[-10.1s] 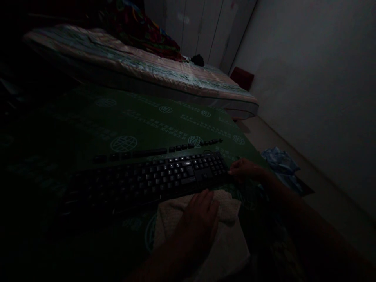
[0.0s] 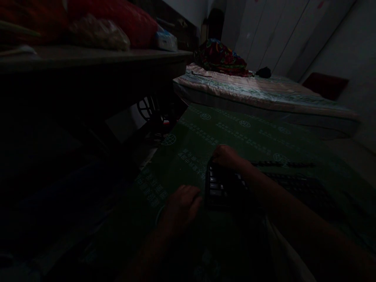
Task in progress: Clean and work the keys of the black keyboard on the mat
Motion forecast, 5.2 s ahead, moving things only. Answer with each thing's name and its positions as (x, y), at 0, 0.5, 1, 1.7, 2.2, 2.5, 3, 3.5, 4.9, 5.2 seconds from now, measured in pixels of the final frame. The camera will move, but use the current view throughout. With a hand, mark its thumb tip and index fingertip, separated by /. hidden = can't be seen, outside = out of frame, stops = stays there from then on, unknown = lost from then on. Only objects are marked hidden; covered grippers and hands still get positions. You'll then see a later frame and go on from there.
wide black keycap: (212, 161) (212, 171) (213, 194) (213, 198) (214, 199) hidden hidden hidden hidden hidden
left hand: (198, 198)/(200, 200) (201, 199)/(203, 201) (201, 200)/(203, 203) (208, 200)/(209, 202) (210, 201)/(210, 201) (211, 201)/(210, 202) (210, 202)/(210, 203) (213, 199)/(207, 203) stops
right hand: (216, 161)/(216, 161) (216, 177)/(214, 176) (218, 201)/(215, 202) (215, 200)/(213, 202) (217, 204)/(212, 202) (220, 206)/(213, 202) (219, 208)/(213, 202) (235, 191)/(230, 187) (244, 184)/(237, 181) (235, 166)/(231, 168)

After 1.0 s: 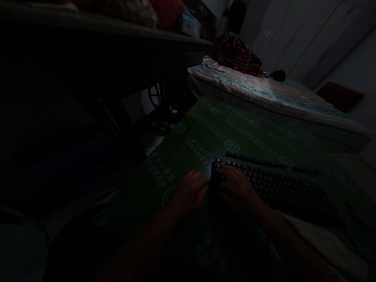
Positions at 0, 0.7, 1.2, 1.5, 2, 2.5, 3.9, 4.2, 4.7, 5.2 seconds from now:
left hand: (206, 186)/(207, 190) (212, 188)/(213, 190) stops
right hand: (222, 190)/(218, 191) (219, 189)/(217, 190) (221, 192)/(216, 190) (224, 194)/(217, 190) (222, 196)/(217, 190) (241, 182)/(236, 178) (250, 176)/(243, 173) (242, 160)/(238, 162) (232, 154)/(230, 155) (230, 154)/(230, 156)

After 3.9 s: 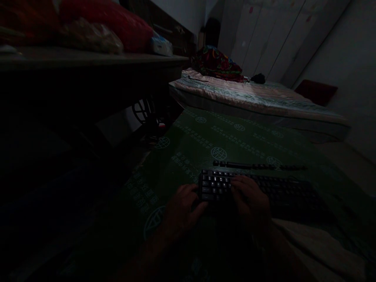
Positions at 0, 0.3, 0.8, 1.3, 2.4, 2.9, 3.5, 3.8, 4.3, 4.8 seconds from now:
small black keycap: (216, 163) (216, 163) (215, 164) (215, 165) (217, 197) (216, 201) (216, 201) hidden hidden hidden
left hand: (203, 203)/(199, 206) (203, 204)/(199, 207) (202, 205)/(199, 206) (202, 205)/(200, 206) (205, 205)/(202, 206) (206, 211)/(210, 202) (208, 215)/(215, 208) (207, 215)/(215, 209) (208, 213)/(215, 210) (207, 214)/(216, 206)
right hand: (235, 188)/(229, 185) (228, 170)/(224, 172) (220, 164)/(219, 165) (218, 163)/(219, 165) (220, 204)/(217, 206) (219, 204)/(217, 208) (219, 204)/(216, 206) (219, 212)/(214, 206) (221, 217)/(212, 209) (231, 206)/(226, 199)

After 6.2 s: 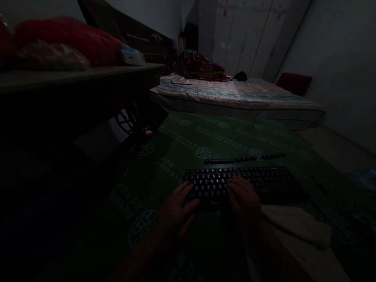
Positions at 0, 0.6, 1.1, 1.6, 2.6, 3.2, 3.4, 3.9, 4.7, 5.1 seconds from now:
small black keycap: (207, 161) (207, 161) (207, 161) (207, 161) (206, 165) (208, 169) (212, 181) (207, 195) (207, 198) hidden
left hand: (188, 212)/(199, 202) (189, 211)/(198, 202) (189, 211)/(199, 202) (189, 212)/(199, 202) (187, 214)/(196, 200) (189, 214)/(196, 200) (190, 215)/(197, 201) (190, 215)/(198, 201) (194, 219)/(204, 204) (195, 218)/(205, 205)
right hand: (230, 189)/(226, 187) (232, 187)/(227, 186) (232, 188)/(226, 187) (229, 187)/(223, 186) (210, 163)/(210, 164) (210, 169)/(209, 170) (213, 187)/(212, 189) (209, 201)/(207, 202) (209, 201)/(208, 202) (208, 207)/(205, 201)

